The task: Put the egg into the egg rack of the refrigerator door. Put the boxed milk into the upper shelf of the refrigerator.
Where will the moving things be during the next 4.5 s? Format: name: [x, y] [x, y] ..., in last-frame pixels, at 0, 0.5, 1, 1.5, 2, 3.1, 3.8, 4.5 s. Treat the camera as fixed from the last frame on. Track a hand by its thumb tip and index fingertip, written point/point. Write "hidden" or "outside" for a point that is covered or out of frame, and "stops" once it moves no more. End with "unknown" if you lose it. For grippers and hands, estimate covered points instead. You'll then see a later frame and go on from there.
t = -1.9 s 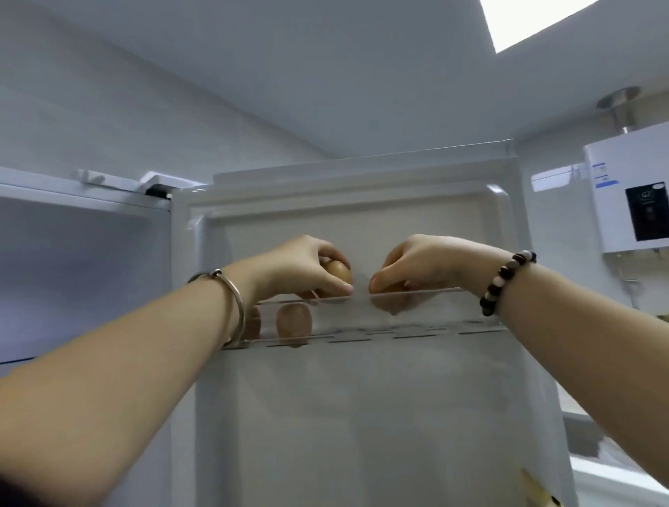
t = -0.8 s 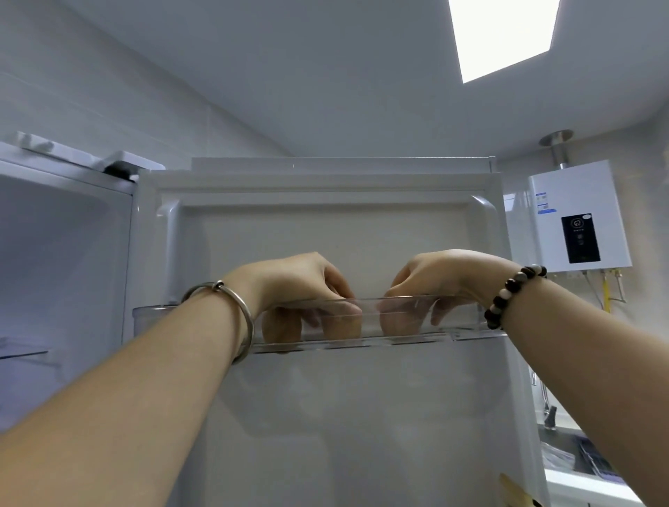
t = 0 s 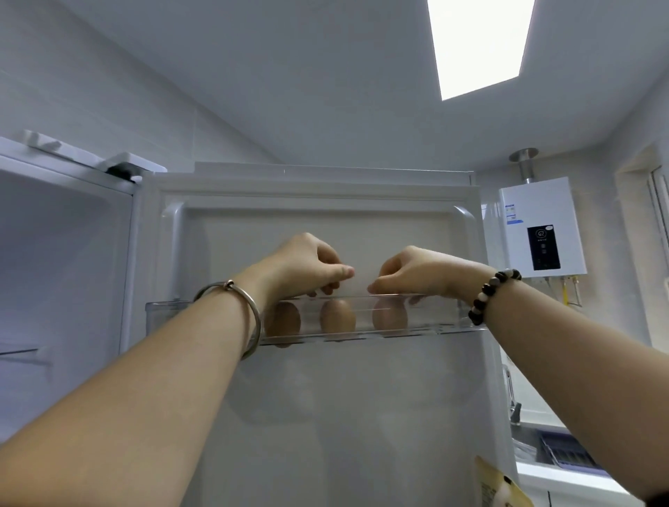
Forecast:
left hand: [354, 268]/[347, 280] [387, 251]/[381, 220] outside unknown
right hand: [366, 285]/[376, 294] [424, 252]/[428, 240] outside unknown

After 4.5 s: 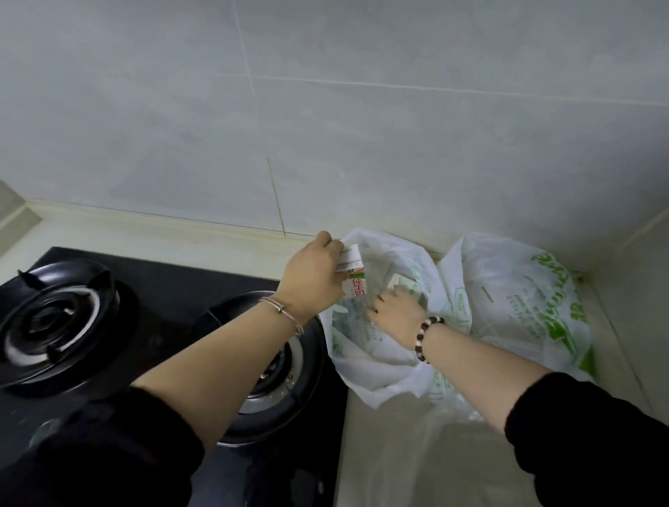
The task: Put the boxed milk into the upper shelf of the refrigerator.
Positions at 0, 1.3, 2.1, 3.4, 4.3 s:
small white and green milk carton: [402, 292] outside hidden hidden hidden

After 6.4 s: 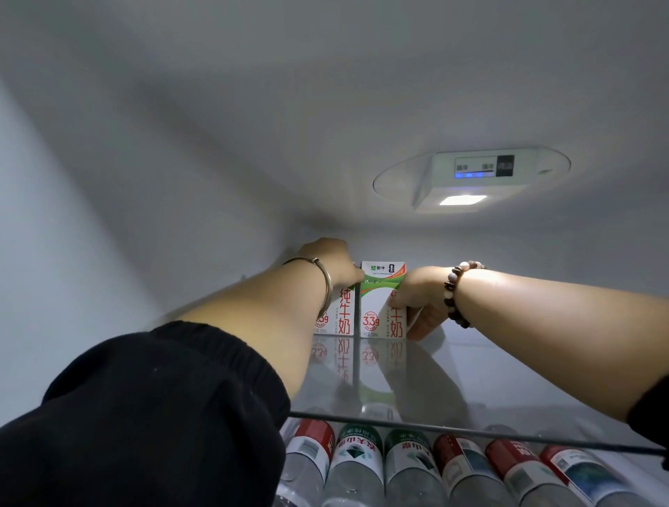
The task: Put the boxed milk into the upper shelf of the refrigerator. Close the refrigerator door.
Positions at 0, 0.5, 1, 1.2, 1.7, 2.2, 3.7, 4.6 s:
small white and green milk carton: [336, 304] [332, 300] [329, 337] [329, 337] [329, 337] [329, 337] [329, 337] hidden
left hand: [363, 268]/[346, 264] [346, 276]/[337, 265] [337, 269]/[334, 275] [355, 286]/[347, 294] unknown

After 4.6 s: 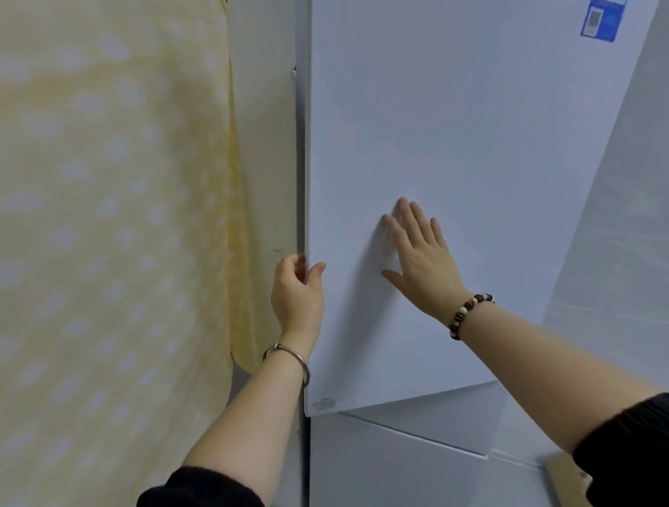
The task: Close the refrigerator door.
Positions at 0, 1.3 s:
left hand: [318, 261]/[306, 259] [348, 237]/[314, 231]
right hand: [386, 269]/[391, 215] [371, 253]/[370, 207]

